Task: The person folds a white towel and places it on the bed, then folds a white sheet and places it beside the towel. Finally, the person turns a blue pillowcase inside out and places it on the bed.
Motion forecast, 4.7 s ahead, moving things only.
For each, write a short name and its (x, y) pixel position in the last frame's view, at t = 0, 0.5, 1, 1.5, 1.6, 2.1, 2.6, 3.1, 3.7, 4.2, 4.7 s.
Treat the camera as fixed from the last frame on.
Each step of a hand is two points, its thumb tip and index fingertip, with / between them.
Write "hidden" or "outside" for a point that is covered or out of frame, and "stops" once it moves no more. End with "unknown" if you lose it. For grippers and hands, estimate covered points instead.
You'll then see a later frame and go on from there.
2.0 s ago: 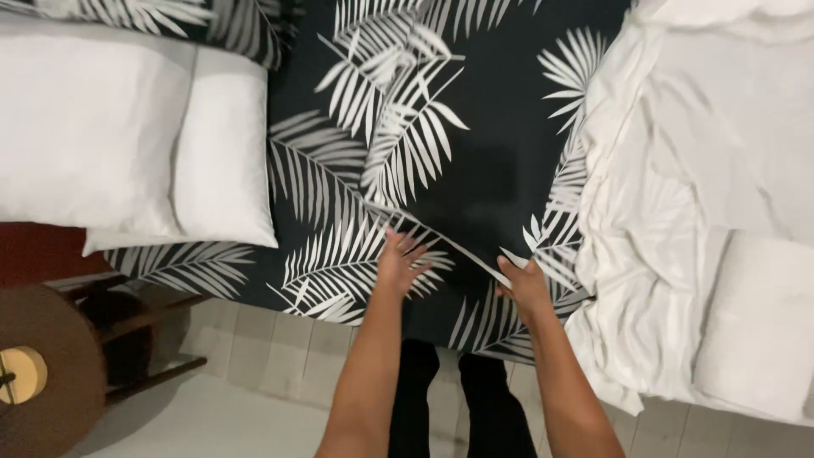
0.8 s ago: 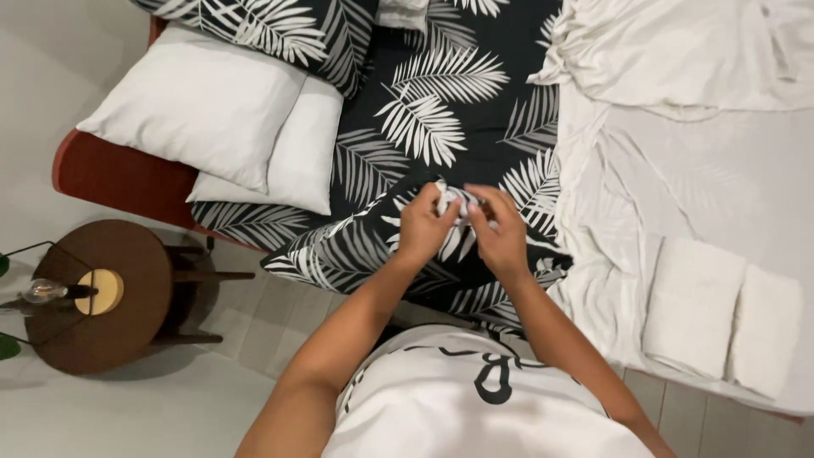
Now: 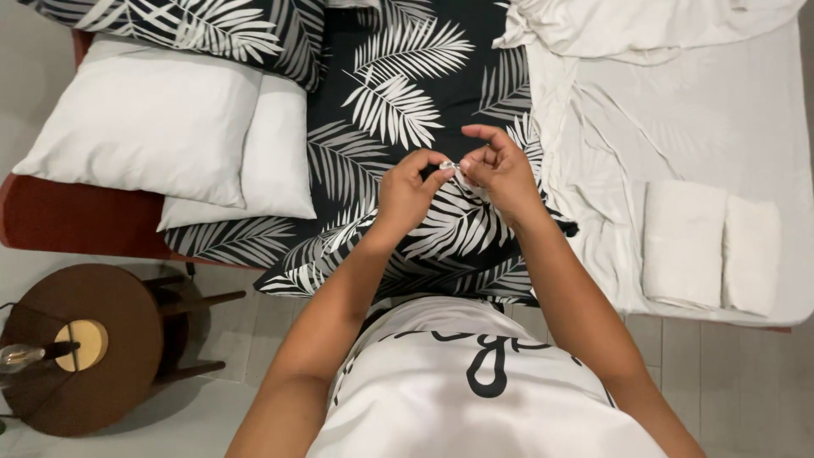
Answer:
black and white leaf-print pillowcase: (426, 239) (432, 227) (436, 218) (409, 207) (400, 206) (410, 222) (369, 254) (355, 252) (362, 243) (325, 165) (438, 145)
navy blue star-print pillow: hidden hidden hidden hidden hidden hidden (392, 165) (378, 176) (402, 182) (467, 93) (491, 219)
left hand: (451, 170)/(442, 162) (420, 149)/(413, 144) (425, 136)/(426, 107) (409, 155)/(401, 155) (392, 148)/(384, 147) (426, 163)/(423, 154) (391, 209)/(373, 211) (308, 180)/(281, 133) (358, 191)/(334, 152) (400, 132)/(389, 100) (463, 222)/(465, 218)
right hand: (465, 162)/(467, 133) (495, 167)/(497, 143) (481, 173)/(480, 149) (513, 169)/(513, 146) (528, 168)/(528, 147) (486, 154)/(482, 153) (388, 183)/(382, 168) (356, 207)/(358, 142) (422, 196)/(425, 169) (542, 98)/(536, 96) (471, 163)/(492, 135)

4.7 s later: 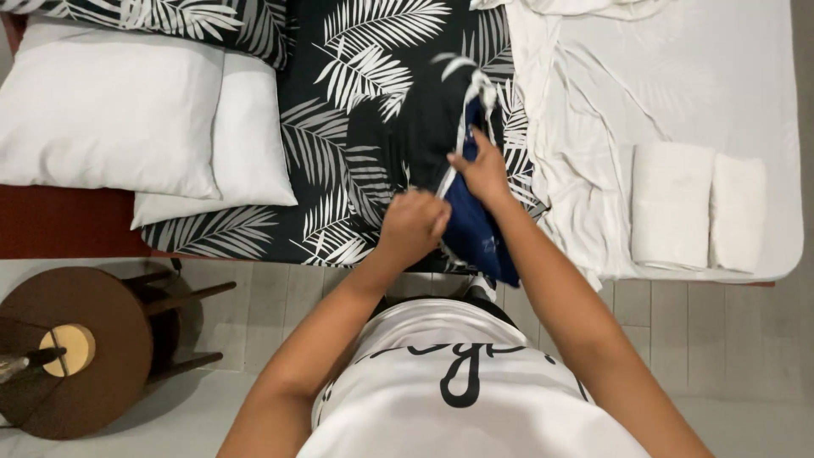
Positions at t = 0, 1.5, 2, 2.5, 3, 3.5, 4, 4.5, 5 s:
black and white leaf-print pillowcase: (413, 140) (392, 183) (376, 141) (356, 81) (396, 160) (396, 146) (390, 118) (357, 110) (303, 129)
navy blue star-print pillow: (473, 216) (457, 217) (445, 231) (491, 171) (464, 249) (459, 254) (435, 241) (420, 237) (442, 209)
left hand: (444, 222)/(446, 218) (395, 128)/(406, 123) (415, 133)/(416, 138) (359, 116)/(390, 107) (421, 219)/(420, 226) (398, 207)/(413, 210) (429, 183)/(409, 153) (407, 155)/(400, 134) (357, 122)/(351, 131)
right hand: (450, 157)/(471, 125) (476, 243)/(476, 232) (448, 281)/(462, 277) (509, 245)/(510, 234) (483, 248)/(486, 239) (489, 226)/(503, 234) (455, 193)/(460, 173) (428, 268)/(435, 256) (451, 281)/(447, 272)

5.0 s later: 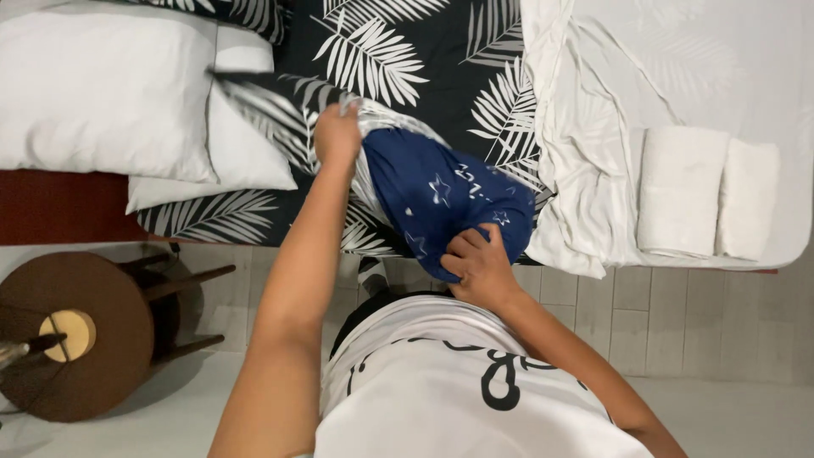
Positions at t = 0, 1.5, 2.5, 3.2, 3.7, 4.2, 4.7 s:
black and white leaf-print pillowcase: (299, 114) (450, 134) (371, 178) (410, 171) (409, 149) (396, 134) (395, 101)
navy blue star-print pillow: (445, 201) (539, 254) (535, 246) (541, 260) (554, 240) (551, 226) (554, 228)
left hand: (355, 107)/(349, 117) (456, 197)/(460, 178) (433, 176)/(445, 183) (449, 220)/(439, 199) (452, 185)/(448, 151) (462, 144)/(469, 146) (421, 178)/(453, 173)
right hand: (453, 276)/(450, 267) (486, 220)/(512, 216) (483, 272)/(495, 257) (528, 200)/(518, 211) (525, 226)/(532, 251) (524, 217)/(539, 214) (530, 183)/(540, 151)

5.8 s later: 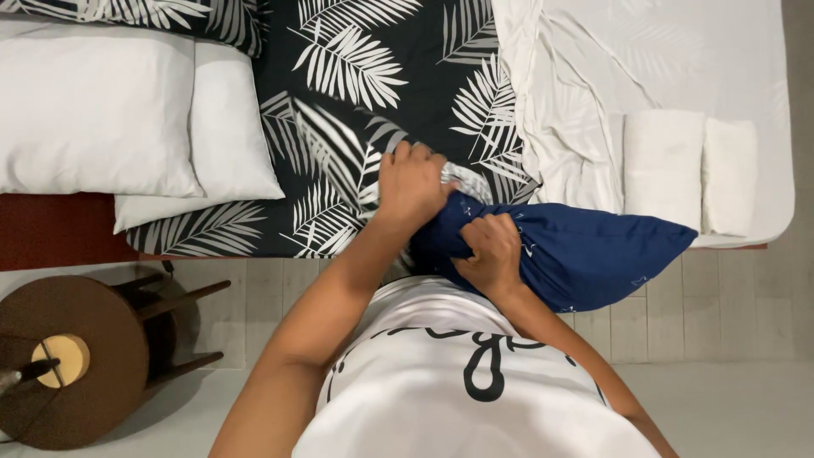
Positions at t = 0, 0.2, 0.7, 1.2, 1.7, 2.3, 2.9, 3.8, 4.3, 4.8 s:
black and white leaf-print pillowcase: (362, 153) (346, 171) (364, 188) (386, 161) (435, 139) (445, 125) (376, 155) (382, 156) (364, 183) (381, 133)
navy blue star-print pillow: (547, 252) (543, 245) (498, 234) (517, 246) (569, 235) (602, 238) (579, 229) (542, 257) (543, 249) (513, 208)
left hand: (462, 184)/(441, 156) (431, 155)/(415, 158) (425, 197)/(440, 199) (419, 225)/(437, 228) (401, 207)/(399, 220) (395, 121)/(401, 136) (454, 133)/(451, 148) (459, 177)/(446, 155) (453, 159)/(428, 147) (434, 117)/(448, 120)
right hand: (456, 250)/(472, 246) (456, 251)/(468, 244) (473, 243)/(486, 239) (506, 171)/(512, 189) (532, 186)/(530, 183) (518, 212)/(536, 234) (472, 239)/(490, 253) (484, 222)/(483, 212) (483, 242)/(494, 232) (494, 242)/(505, 220)

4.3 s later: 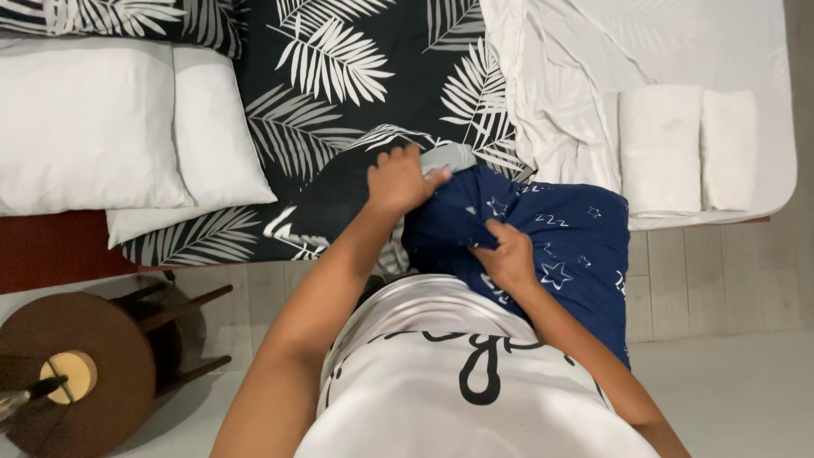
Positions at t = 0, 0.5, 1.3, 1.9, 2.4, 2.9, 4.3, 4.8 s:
black and white leaf-print pillowcase: (350, 191) (363, 140) (435, 127) (405, 140) (386, 143) (360, 175) (441, 133) (418, 122)
navy blue star-print pillow: (534, 248) (502, 207) (500, 239) (538, 256) (541, 262) (535, 258) (540, 250) (552, 247)
left hand: (438, 162)/(413, 150) (415, 121)/(430, 122) (395, 187)/(403, 193) (438, 182)/(446, 167) (463, 198)/(452, 163) (414, 151)/(411, 144) (410, 176)/(410, 157) (435, 120)/(423, 120)
right hand: (474, 244)/(484, 234) (485, 242)/(494, 220) (491, 207)/(501, 180) (457, 214)/(483, 196) (444, 224)/(475, 201) (436, 237)/(458, 219) (498, 179)/(531, 173) (453, 202)/(491, 158)

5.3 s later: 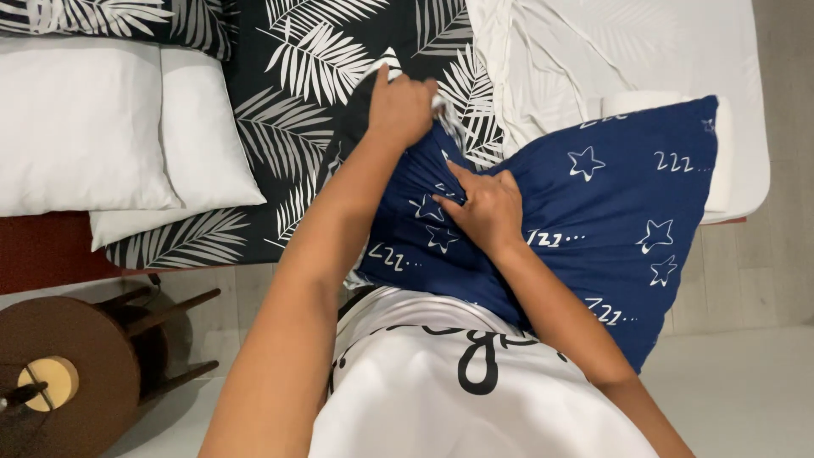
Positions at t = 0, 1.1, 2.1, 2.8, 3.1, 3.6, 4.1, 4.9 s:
black and white leaf-print pillowcase: (375, 108) (419, 159) (416, 115) (430, 121) (408, 142) (313, 130) (376, 190) (403, 179)
navy blue star-print pillow: (541, 229) (474, 252) (505, 228) (496, 211) (496, 226) (476, 166) (494, 162) (494, 162)
left hand: (437, 119)/(431, 103) (377, 171)/(403, 172) (385, 133)/(374, 128) (427, 120)/(429, 113) (393, 127)/(408, 123) (278, 131)/(305, 105) (363, 180)/(381, 160) (410, 169)/(391, 148)
right hand: (436, 200)/(450, 163) (481, 173)/(482, 171) (478, 212)/(500, 231) (463, 196)/(507, 144) (449, 209)/(483, 177) (520, 98)/(548, 78) (396, 175)/(387, 173) (443, 158)/(424, 167)

